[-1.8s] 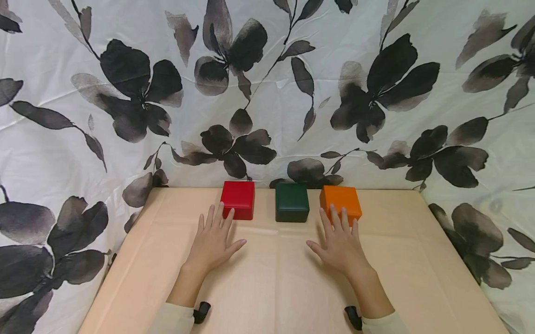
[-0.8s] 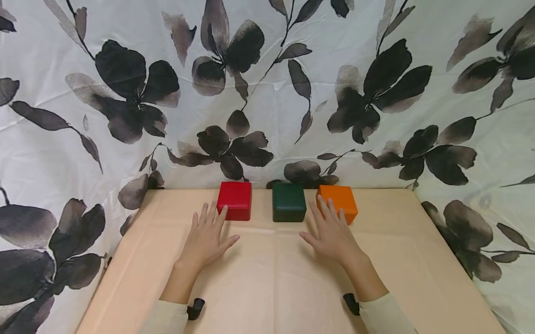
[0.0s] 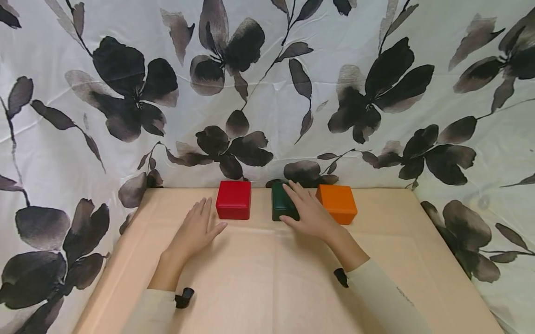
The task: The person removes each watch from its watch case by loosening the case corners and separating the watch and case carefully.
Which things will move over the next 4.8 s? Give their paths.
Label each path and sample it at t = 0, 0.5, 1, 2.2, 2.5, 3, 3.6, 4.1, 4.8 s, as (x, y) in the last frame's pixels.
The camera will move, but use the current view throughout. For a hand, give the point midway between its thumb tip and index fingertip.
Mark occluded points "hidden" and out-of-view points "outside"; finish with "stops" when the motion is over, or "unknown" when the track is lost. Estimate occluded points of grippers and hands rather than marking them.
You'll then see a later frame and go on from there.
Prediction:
right hand: (288, 202) (273, 195) (258, 192) (247, 198) stops

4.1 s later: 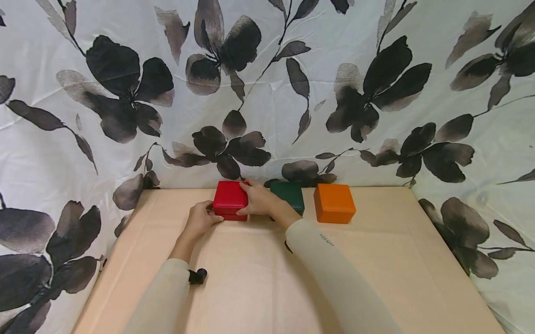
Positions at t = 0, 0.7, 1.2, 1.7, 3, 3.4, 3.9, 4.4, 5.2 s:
right hand: (244, 198) (244, 196) (243, 192) (243, 191) (243, 178) (243, 175) (245, 172) (247, 174) (249, 177)

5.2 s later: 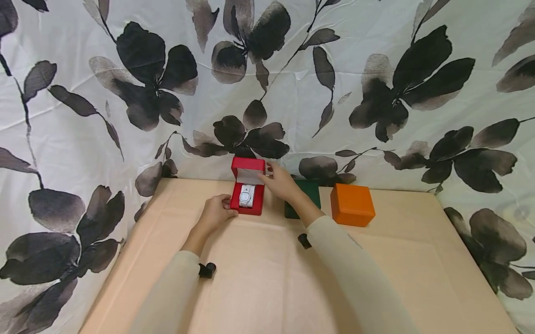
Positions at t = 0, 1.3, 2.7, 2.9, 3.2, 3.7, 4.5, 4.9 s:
left hand: (240, 204) (243, 190) (250, 195) stops
right hand: (268, 168) (267, 192) (264, 198) stops

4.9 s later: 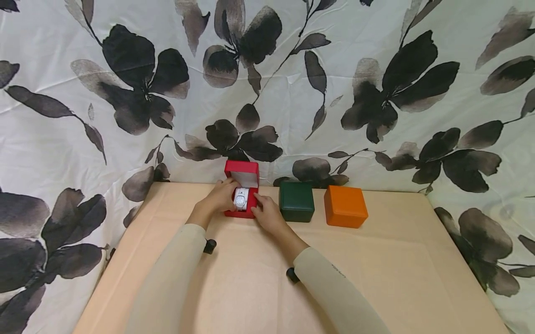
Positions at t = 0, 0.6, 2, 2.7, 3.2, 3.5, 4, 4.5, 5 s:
white wristwatch: (240, 199) (239, 199) (241, 197) (246, 199) (255, 202) (263, 208) (276, 217) (282, 219) (284, 219)
white watch cushion: (245, 198) (244, 197) (245, 193) (246, 196) (255, 198) (262, 202) (273, 210) (279, 213) (280, 214)
left hand: (245, 199) (244, 199) (246, 196) (251, 198) (260, 201) (267, 205) (277, 212) (284, 214) (285, 214)
right hand: (259, 200) (259, 200) (260, 198) (260, 198) (267, 201) (275, 205) (287, 213) (291, 217) (291, 217)

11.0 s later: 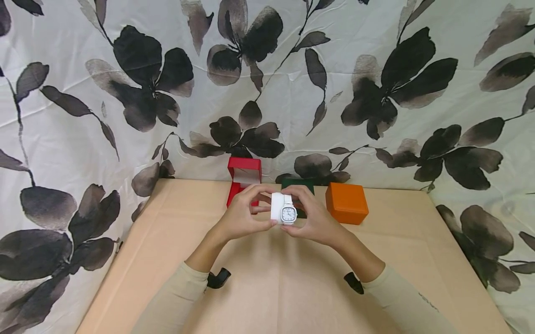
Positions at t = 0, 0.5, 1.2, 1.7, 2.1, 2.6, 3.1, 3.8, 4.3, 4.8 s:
white wristwatch: (288, 212) (290, 213) (289, 209) (289, 207) (292, 204) (291, 204) (292, 207) (288, 212) (283, 219) (276, 226)
white watch cushion: (278, 207) (278, 208) (276, 205) (274, 202) (277, 198) (276, 197) (270, 197) (264, 194) (261, 194) (259, 194)
left hand: (283, 206) (283, 208) (281, 206) (278, 202) (280, 199) (279, 199) (271, 197) (264, 195) (261, 195) (260, 196)
right hand: (288, 211) (288, 212) (289, 208) (288, 205) (291, 202) (291, 202) (291, 204) (288, 208) (284, 215) (279, 224)

